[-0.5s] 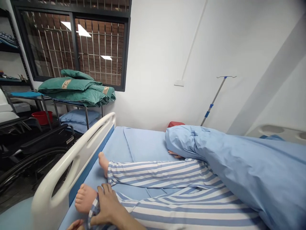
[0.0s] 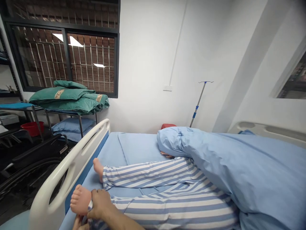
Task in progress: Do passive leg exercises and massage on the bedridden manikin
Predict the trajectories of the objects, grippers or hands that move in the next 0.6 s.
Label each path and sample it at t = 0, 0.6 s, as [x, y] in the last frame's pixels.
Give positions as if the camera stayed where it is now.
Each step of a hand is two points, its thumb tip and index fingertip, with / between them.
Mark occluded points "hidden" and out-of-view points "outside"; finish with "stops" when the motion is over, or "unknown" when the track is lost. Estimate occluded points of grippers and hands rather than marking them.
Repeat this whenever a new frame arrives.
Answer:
manikin's left leg in striped pajamas: [153, 212] [178, 189]
left hand: [86, 225]/[84, 203] [137, 156]/[121, 125]
right hand: [86, 220]/[91, 198] [132, 157]/[134, 131]

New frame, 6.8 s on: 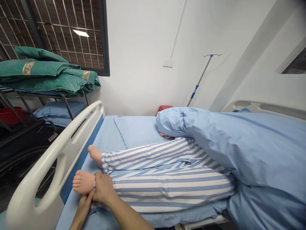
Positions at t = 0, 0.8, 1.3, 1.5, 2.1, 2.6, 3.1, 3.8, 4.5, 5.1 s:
manikin's left leg in striped pajamas: [153, 190] [164, 191] [164, 191] [164, 191] [164, 191] [163, 190] [162, 190] [158, 191] [159, 187] [159, 187]
left hand: [95, 190]/[97, 189] [85, 172]/[91, 175] [91, 199]/[87, 209] [108, 188]/[105, 199] [121, 169]/[118, 176] [120, 172]/[119, 178] [122, 172]/[120, 177] [121, 172]/[120, 177] [121, 174]/[120, 177] [119, 160]/[120, 151]
right hand: [94, 193]/[95, 179] [144, 193]/[145, 176] [145, 194]/[147, 180] [144, 194]/[147, 180] [144, 194]/[146, 180] [144, 194]/[147, 180] [144, 194]/[146, 179] [143, 191]/[147, 179] [144, 180]/[144, 173] [156, 169]/[155, 168]

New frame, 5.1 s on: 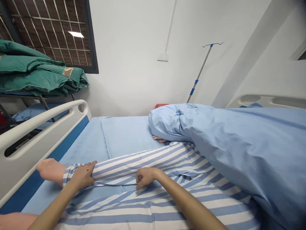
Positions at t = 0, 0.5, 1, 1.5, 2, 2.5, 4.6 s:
manikin's right leg in striped pajamas: [131, 167] [133, 156] [139, 148] [153, 129] [151, 130] [137, 151] [139, 150]
left hand: [91, 177]/[97, 162] [87, 160]/[92, 151] [94, 166]/[96, 155] [128, 161]/[124, 154] [123, 164]/[120, 155] [88, 154]/[94, 144] [90, 151]/[96, 141]
right hand: [138, 192]/[140, 188] [140, 187]/[142, 185] [138, 165]/[139, 168] [152, 148]/[152, 141] [149, 151]/[150, 142] [137, 173]/[138, 174] [137, 168]/[136, 171]

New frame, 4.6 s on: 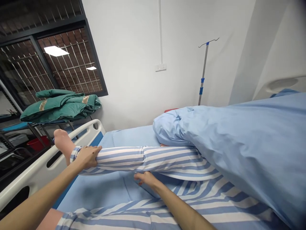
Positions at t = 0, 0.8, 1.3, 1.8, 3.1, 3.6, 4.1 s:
manikin's right leg in striped pajamas: [139, 158] [154, 137] [155, 137] [144, 152] [140, 168] [140, 168] [137, 170]
left hand: [96, 161]/[101, 152] [125, 167]/[122, 157] [132, 172]/[128, 163] [105, 172]/[108, 161] [96, 177]/[102, 168] [96, 173]/[102, 165] [97, 172]/[103, 164]
right hand: [135, 175]/[135, 178] [148, 151]/[146, 145] [148, 154]/[147, 145] [141, 162]/[140, 159] [134, 176]/[134, 178] [131, 180]/[132, 182] [126, 162]/[125, 159]

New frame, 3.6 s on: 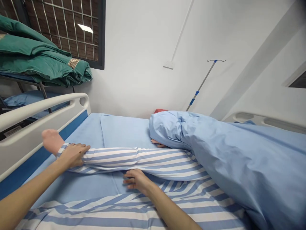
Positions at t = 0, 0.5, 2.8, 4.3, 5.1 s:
manikin's left leg in striped pajamas: [141, 216] [141, 216] [163, 223] outside [173, 209]
manikin's right leg in striped pajamas: [134, 160] [131, 161] [149, 192] stops
left hand: [81, 158]/[89, 150] [82, 158]/[91, 149] outside/[81, 219] outside/[64, 223] outside/[97, 202]
right hand: [128, 173]/[128, 174] [124, 152]/[122, 149] outside outside unknown

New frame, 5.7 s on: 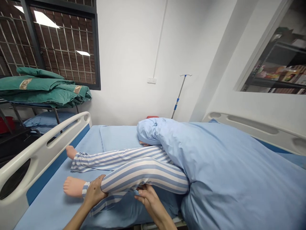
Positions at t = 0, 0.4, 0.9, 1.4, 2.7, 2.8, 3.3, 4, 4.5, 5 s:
manikin's left leg in striped pajamas: [139, 172] [138, 177] [127, 187] [136, 172] [131, 181] [129, 182] [128, 183] [127, 183] [124, 188] [125, 182]
left hand: [105, 190]/[108, 178] [93, 189]/[101, 174] [73, 192]/[87, 177] [91, 181]/[98, 166] [78, 187]/[88, 175] [76, 187]/[87, 175] [72, 184]/[85, 172] [69, 183]/[84, 172] [72, 191]/[85, 181] [74, 182]/[86, 172]
right hand: [141, 191]/[139, 181] [139, 195]/[138, 187] [128, 201]/[127, 200] [141, 189]/[141, 185] [133, 195]/[135, 195] [131, 196]/[133, 197] [128, 194]/[129, 194] [127, 194]/[126, 195] [125, 200]/[123, 200] [123, 195]/[121, 196]

